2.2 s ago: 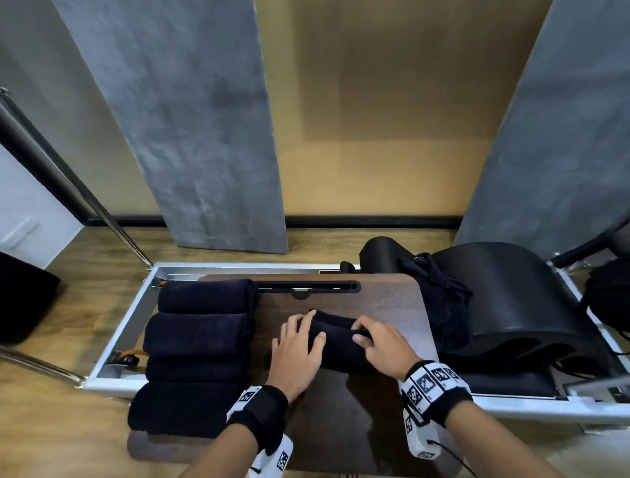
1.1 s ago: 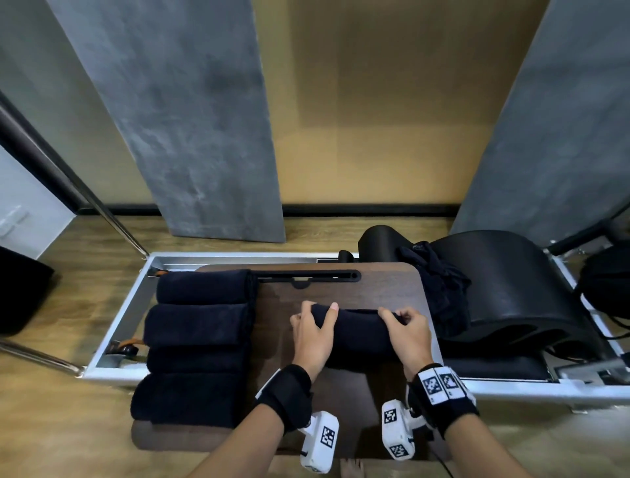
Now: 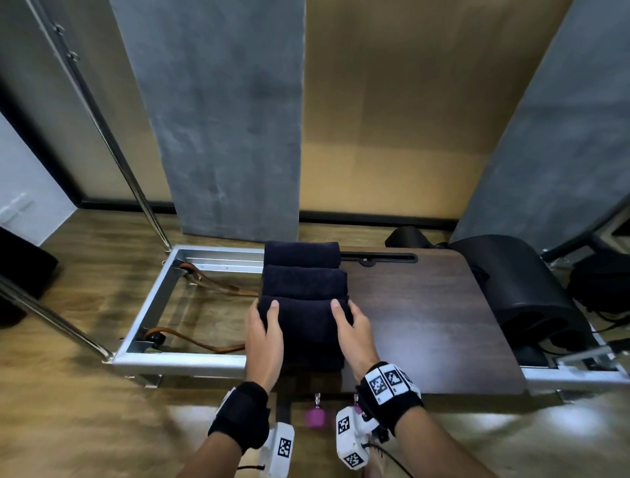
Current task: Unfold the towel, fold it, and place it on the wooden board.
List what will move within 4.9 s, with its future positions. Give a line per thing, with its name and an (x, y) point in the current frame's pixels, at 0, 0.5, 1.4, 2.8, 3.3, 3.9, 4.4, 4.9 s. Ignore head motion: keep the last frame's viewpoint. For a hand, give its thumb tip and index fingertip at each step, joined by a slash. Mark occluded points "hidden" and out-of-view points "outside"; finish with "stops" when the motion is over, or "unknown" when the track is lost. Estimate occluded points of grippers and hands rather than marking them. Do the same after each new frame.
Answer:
dark navy towel: (304, 319) (301, 318) (287, 318) stops
dark navy towel: (470, 277) (470, 277) (470, 277) (470, 277) (467, 269) (539, 251) outside outside
left hand: (273, 302)/(268, 296) (272, 304)/(254, 294) (488, 352)/(473, 341) (512, 285)/(500, 283) (482, 286)/(466, 286) (564, 262)/(567, 266) outside outside
right hand: (331, 304)/(340, 295) (320, 305)/(334, 288) (503, 326)/(502, 320) (557, 283)/(552, 289) (517, 274)/(514, 279) (556, 284)/(547, 272) outside outside

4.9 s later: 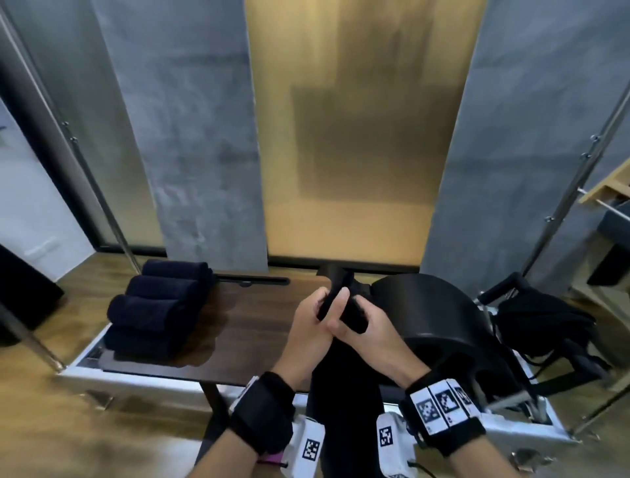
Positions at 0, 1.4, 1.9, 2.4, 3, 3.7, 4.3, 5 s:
dark navy towel: (345, 384) (193, 416) (176, 407) (200, 372) (260, 327) (267, 334) (258, 336) (256, 330)
left hand: (340, 292)/(332, 315) (116, 377)/(111, 379) (86, 328)/(81, 332) (124, 284)/(132, 295) (213, 267)/(218, 270) (235, 285)/(235, 281) (199, 369)/(198, 367) (238, 286)/(238, 286)
right hand: (327, 316)/(333, 317) (246, 317)/(238, 322) (286, 336)/(291, 345) (300, 296)/(297, 309) (319, 272)/(316, 278) (316, 289)/(316, 283) (303, 384)/(306, 378) (290, 290)/(287, 292)

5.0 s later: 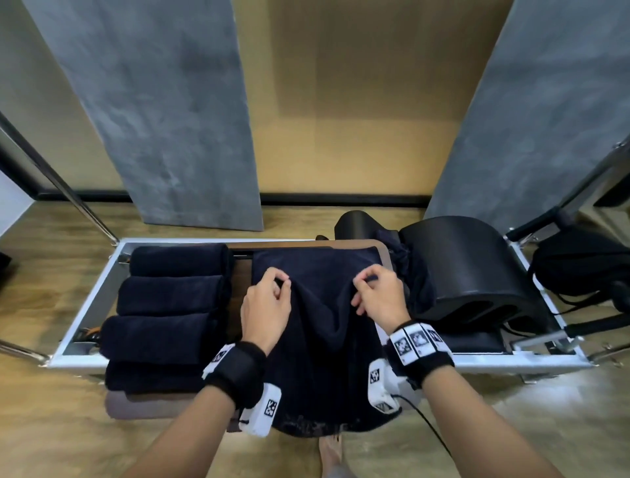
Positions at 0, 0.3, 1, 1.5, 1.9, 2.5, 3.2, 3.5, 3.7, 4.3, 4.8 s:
dark navy towel: (321, 337) (323, 332) (323, 340) (319, 340) (320, 336) (322, 321) (328, 293) (329, 294) (328, 295) (334, 273) (338, 273)
left hand: (287, 281)/(289, 283) (299, 295)/(295, 279) (257, 334)/(255, 335) (286, 406)/(278, 385) (288, 423)/(272, 365) (257, 353)/(269, 349) (259, 253)/(261, 252) (263, 262)/(264, 261) (264, 264)/(261, 255) (267, 230)/(258, 225) (235, 226)/(216, 243)
right hand: (358, 278)/(356, 283) (350, 277)/(350, 269) (386, 332)/(392, 337) (375, 380)/(370, 369) (348, 420)/(365, 366) (400, 362)/(388, 349) (371, 245)/(373, 245) (368, 254)/(372, 250) (370, 255)/(374, 251) (401, 236)/(403, 232) (453, 220)/(458, 223)

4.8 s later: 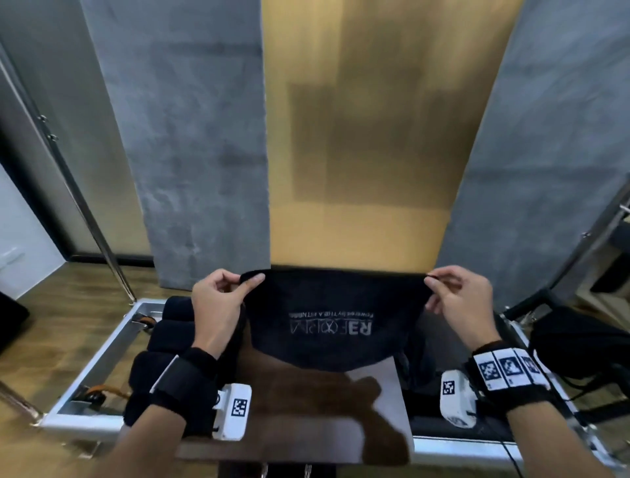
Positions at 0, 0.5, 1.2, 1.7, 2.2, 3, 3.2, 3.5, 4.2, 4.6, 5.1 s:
dark navy towel: (335, 317) (323, 333) (329, 376) (317, 324) (323, 387) (330, 388) (329, 386) (329, 389) (321, 379) (323, 388) (325, 384)
left hand: (260, 275)/(244, 288) (230, 282)/(217, 289) (226, 283)/(225, 292) (231, 317)/(239, 339) (275, 398)/(261, 408) (326, 383)/(327, 332) (326, 383)/(327, 331) (327, 383)/(328, 332) (313, 443)/(302, 424) (268, 464)/(286, 440) (276, 369)/(277, 370)
right hand: (424, 282)/(427, 283) (428, 286)/(432, 287) (428, 286)/(427, 292) (410, 336)/(406, 339) (403, 413)/(402, 424) (378, 317)/(376, 325) (368, 320)/(374, 331) (393, 316)/(392, 320) (358, 450)/(358, 429) outside/(368, 449) (380, 388)/(378, 378)

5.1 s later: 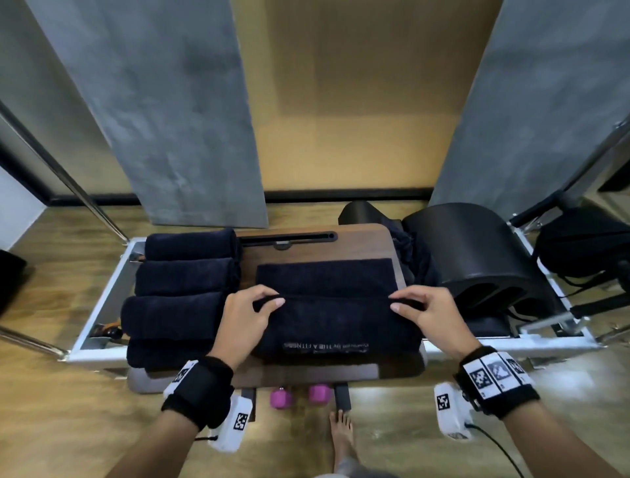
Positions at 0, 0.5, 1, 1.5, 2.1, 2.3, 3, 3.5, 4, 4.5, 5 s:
dark navy towel: (335, 310) (337, 296) (331, 295) (335, 296) (333, 311) (333, 309) (332, 302) (332, 298) (329, 290) (327, 282) (326, 273)
left hand: (280, 300)/(281, 301) (289, 258)/(280, 247) (341, 295)/(331, 302) (331, 352)/(328, 321) (302, 379)/(312, 375) (302, 358)/(309, 353) (332, 368)/(328, 357) (317, 329)/(318, 339) (330, 328)/(327, 320) (323, 301)/(322, 300) (314, 289)/(319, 284)
right hand: (393, 309)/(391, 300) (380, 253)/(380, 246) (384, 284)/(378, 285) (353, 355)/(344, 342) (359, 391)/(347, 367) (355, 383)/(347, 360) (360, 344)/(347, 348) (346, 356)/(341, 346) (343, 317)/(339, 314) (348, 313)/(337, 306) (332, 311)/(336, 288)

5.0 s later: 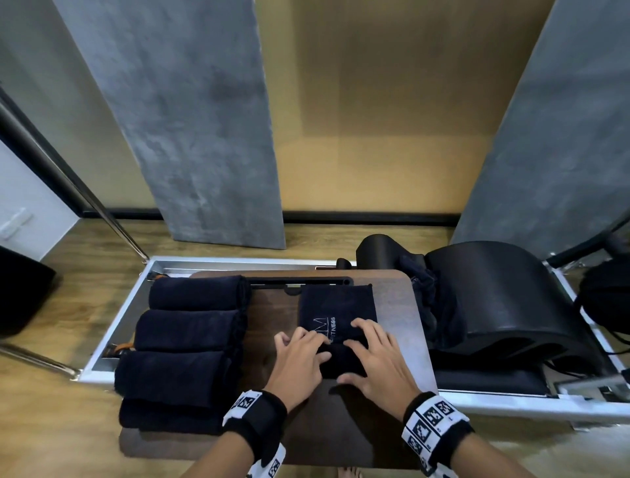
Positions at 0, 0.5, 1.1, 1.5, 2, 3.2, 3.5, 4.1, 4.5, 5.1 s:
dark navy towel: (338, 332) (335, 333) (328, 337) (326, 326) (347, 324) (266, 297) (262, 296) (204, 284) (204, 284) hidden
left hand: (323, 351)/(329, 344) (336, 349)/(331, 322) (317, 307)/(320, 302) (319, 289)/(308, 289) (326, 281)/(317, 291) (132, 280)/(154, 278) (114, 277)/(121, 270) (350, 325)/(356, 328) (537, 377)/(545, 383) (492, 313)/(496, 318)
right hand: (342, 378)/(347, 349) (352, 334)/(350, 326) (359, 326)/(362, 313) (363, 290)/(377, 296) (370, 290)/(381, 306) (218, 286)/(231, 276) (220, 283)/(235, 277) (413, 333)/(398, 340) (599, 386)/(575, 395) (542, 305)/(538, 315)

